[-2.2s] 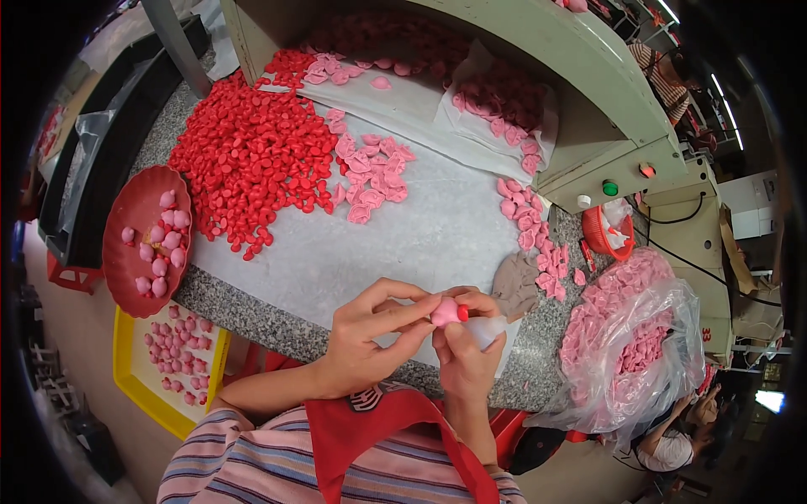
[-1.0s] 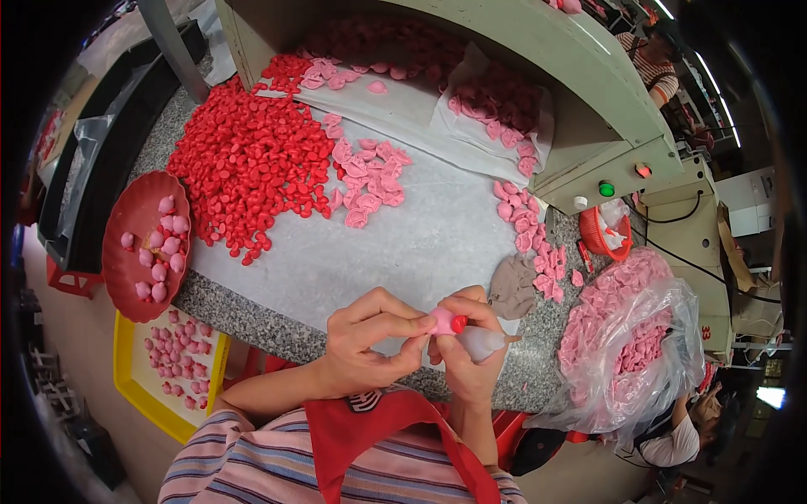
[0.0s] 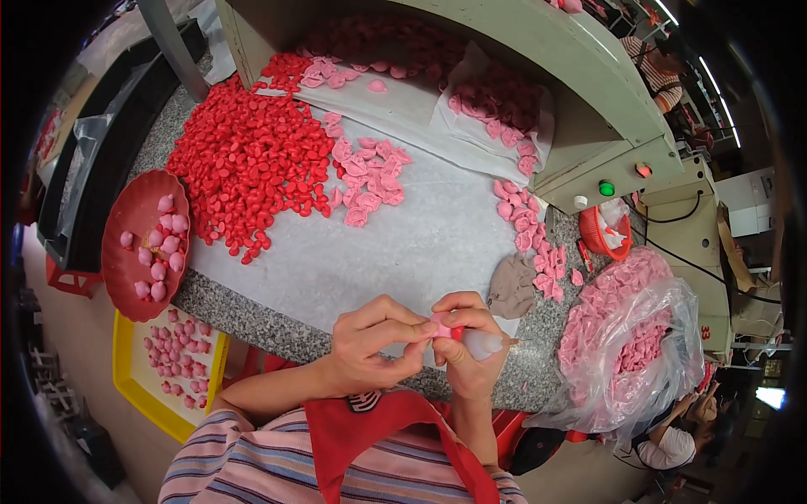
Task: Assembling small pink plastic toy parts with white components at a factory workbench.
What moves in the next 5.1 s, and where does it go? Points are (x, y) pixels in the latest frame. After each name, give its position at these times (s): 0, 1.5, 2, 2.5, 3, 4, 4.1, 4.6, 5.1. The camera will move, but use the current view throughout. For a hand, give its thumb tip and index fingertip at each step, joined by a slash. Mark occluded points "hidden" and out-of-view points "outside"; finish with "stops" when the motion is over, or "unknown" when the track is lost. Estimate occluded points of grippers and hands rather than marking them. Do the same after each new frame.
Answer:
pink toy figure with red feet: (443, 329) (452, 340) (453, 346) (452, 332) (443, 345) (403, 336) (398, 334) hidden hidden
white plastic glue bottle: (483, 343) (486, 358) (484, 365) (481, 365) (479, 378) (461, 336) (458, 332) (445, 324) (558, 315)
left hand: (419, 334)/(431, 327) (432, 348)/(441, 334) (431, 350)/(439, 339) (434, 329)/(463, 314) (419, 331)/(451, 313) (384, 314)/(412, 328) (376, 312)/(405, 326) (177, 209)/(166, 195) (296, 151)/(289, 131)
right hand: (436, 340)/(443, 320) (432, 357)/(452, 326) (422, 363)/(451, 334) (432, 347)/(490, 314) (428, 368)/(462, 347) (427, 323)/(420, 329) (421, 321)/(415, 328) (411, 316)/(413, 306) (546, 314)/(564, 300)

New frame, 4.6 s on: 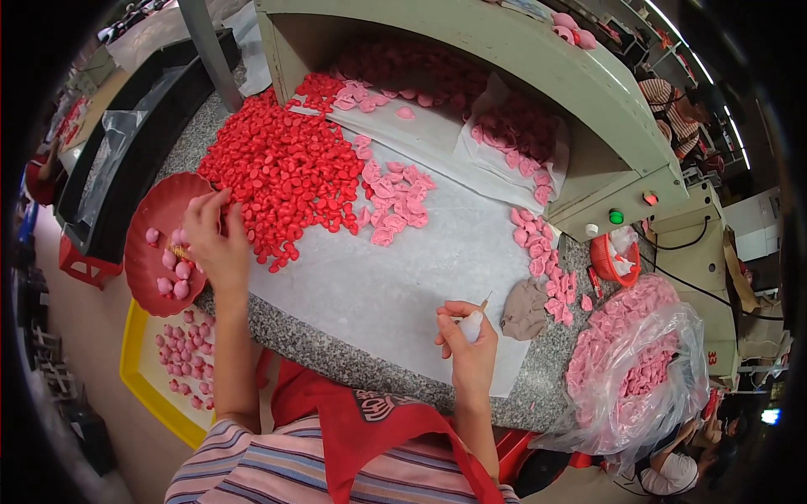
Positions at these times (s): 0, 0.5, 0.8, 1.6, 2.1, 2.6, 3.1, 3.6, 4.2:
pink toy figure with red feet: hidden hidden hidden hidden hidden hidden hidden (437, 33) (558, 135)
white plastic glue bottle: (470, 326) (556, 325) (570, 348) hidden hidden hidden hidden hidden (574, 342)
bunch of pink plastic parts: (397, 199) (397, 199) (397, 199) (373, 174) (396, 132) (410, 91) (403, 93) (405, 100) (485, 181)
left hand: (239, 206)/(230, 192) (353, 171)/(348, 152) (377, 153)/(369, 133) (401, 41)/(394, 24) (418, 17)/(410, 12) (419, 5)/(407, 5) (431, 138)/(454, 110) (402, 14)/(396, 6) (490, 164)/(495, 139)
right hand: (443, 317)/(444, 309) (556, 322)/(571, 311) (574, 350)/(596, 344) (360, 140)/(370, 115) (397, 101)/(407, 90) (458, 57)/(459, 63) (413, 14)/(419, 10) (449, 26)/(438, 28) (577, 134)/(553, 121)

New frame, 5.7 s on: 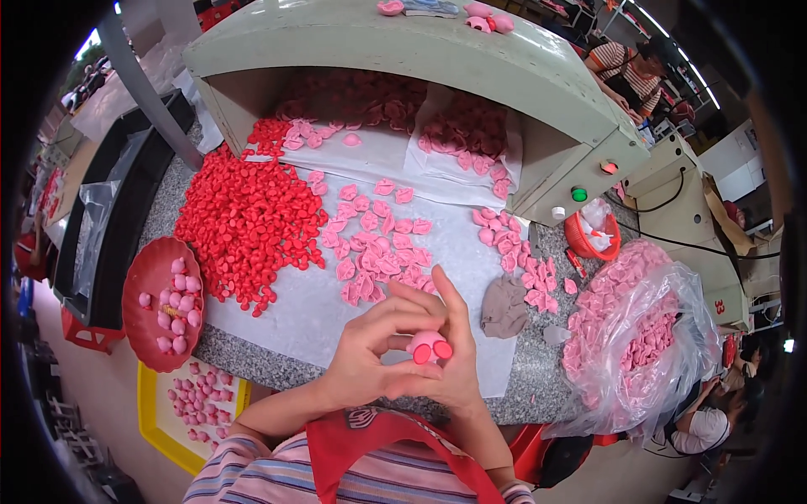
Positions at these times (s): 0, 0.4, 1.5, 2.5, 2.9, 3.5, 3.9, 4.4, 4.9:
pink toy figure with red feet: (429, 346) (425, 359) (409, 355) (412, 366) (422, 355) (424, 360) (419, 358) (416, 356) (413, 354)
grey-brown rag: (504, 306) (504, 306) (504, 306) (504, 306) (504, 306) (504, 306) (500, 297) (438, 330) (547, 312)
left hand: (434, 363)/(439, 325) (436, 374)/(437, 340) (372, 355)/(388, 327) (354, 359)/(372, 340) (386, 338)/(405, 317) (422, 346)/(431, 313) (414, 351)/(416, 318) (432, 355)/(433, 323) (489, 354)/(485, 317)
right hand: (392, 371)/(417, 288) (389, 388)/(400, 315) (392, 351)/(374, 314) (374, 359)/(354, 341) (418, 333)/(408, 311) (532, 329)/(549, 326) (482, 311)/(488, 305) (466, 337)/(465, 329) (555, 324)/(576, 321)

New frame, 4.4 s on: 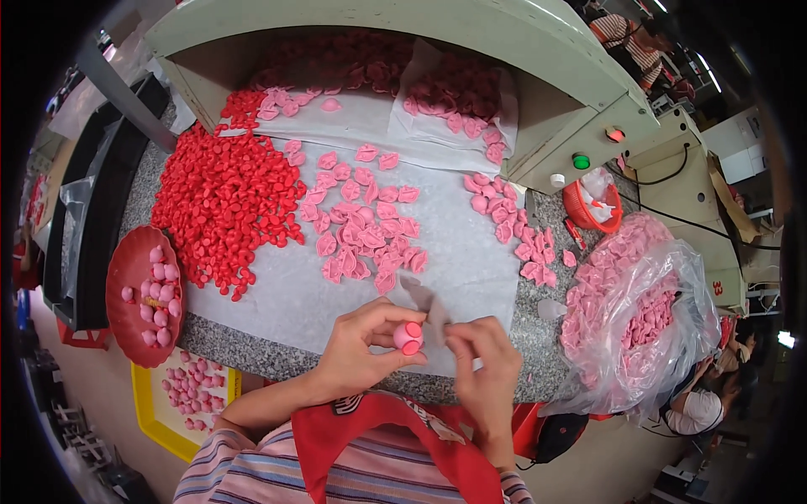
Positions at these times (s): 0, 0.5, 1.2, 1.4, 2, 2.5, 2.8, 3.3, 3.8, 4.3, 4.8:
pink toy figure with red feet: (407, 336) (403, 335) (487, 301) (481, 318) (461, 300) (460, 275) stops
white plastic glue bottle: (551, 309) (564, 310) (529, 379) (528, 379) (529, 386) (530, 318) (461, 374) (430, 434) stops
grey-brown rag: (430, 315) (563, 308) (543, 323) (546, 340) (514, 317) (486, 306) stops
thin metal blade: hidden hidden hidden (630, 247) (630, 247) (630, 247) (588, 241) (530, 336) (468, 411) stops
left hand: (420, 360)/(422, 320) (492, 359)/(488, 312) (556, 318)/(558, 313) (580, 337)/(579, 336) (575, 324)/(569, 317) (566, 328)/(574, 310) (518, 365)/(520, 353) (455, 405)/(463, 411) (459, 414)/(464, 416) stops
right hand: (463, 335)/(463, 327) (565, 312)/(586, 309) (554, 374)/(571, 348) (559, 378)/(573, 353) (567, 386)/(574, 359) (567, 341)/(586, 328) (582, 242)/(589, 243) (509, 375)/(507, 369) (472, 419)/(472, 410) stops

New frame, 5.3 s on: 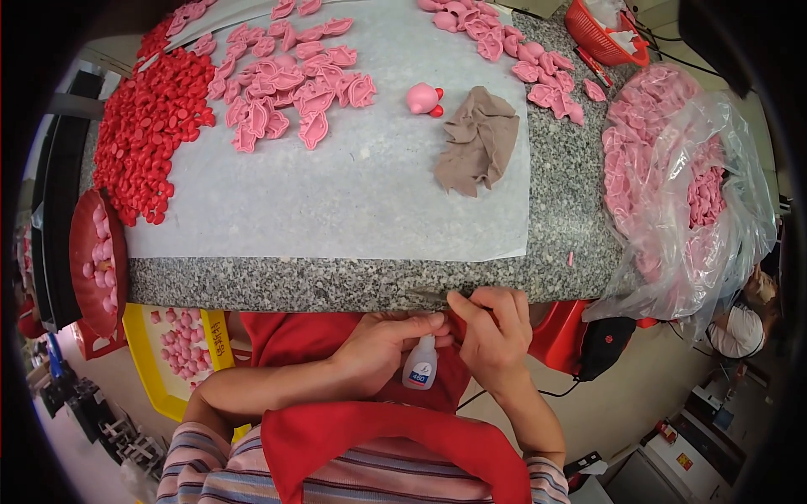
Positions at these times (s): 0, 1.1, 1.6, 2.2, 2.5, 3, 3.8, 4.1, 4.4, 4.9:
pink toy figure with red feet: (424, 100) (424, 100) (424, 100) (424, 100) (424, 100) (424, 100) (355, 155) (316, 139) (308, 145) (303, 162)
white plastic glue bottle: (421, 364) (419, 362) (424, 366) (554, 284) (653, 242) (685, 307) hidden hidden hidden hidden
grey-brown rag: (478, 141) (478, 141) (478, 141) (478, 141) (489, 119) (571, 153) (479, 68) stops
thin metal blade: (427, 295) (426, 308) (428, 307) (581, 172) stops
left hand: (433, 317)/(445, 316) (439, 312)/(447, 312) (446, 314)/(453, 316) (621, 226)/(602, 191) (615, 101)/(618, 52) unknown
right hand: (468, 313)/(459, 296) (469, 316)/(455, 302) (474, 322)/(466, 298) (536, 307)/(576, 205) (635, 261)/(643, 211) (672, 334)/(686, 243) unknown

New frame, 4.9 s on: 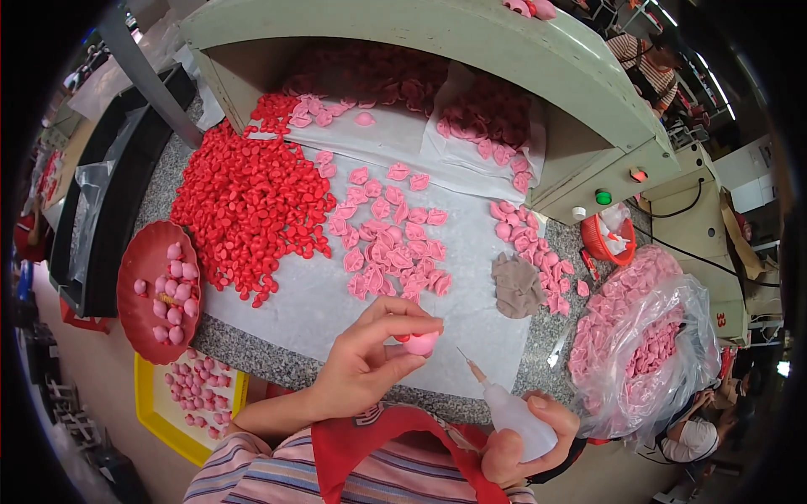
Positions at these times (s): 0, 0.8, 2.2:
pink toy figure with red feet: (420, 340) (407, 351) hidden
white plastic glue bottle: (518, 422) (496, 437) (489, 434)
left hand: (420, 364)/(437, 319) (428, 375)/(428, 335) unknown
right hand: (500, 440)/(534, 402) (466, 433)/(503, 411) (462, 431)/(493, 406)

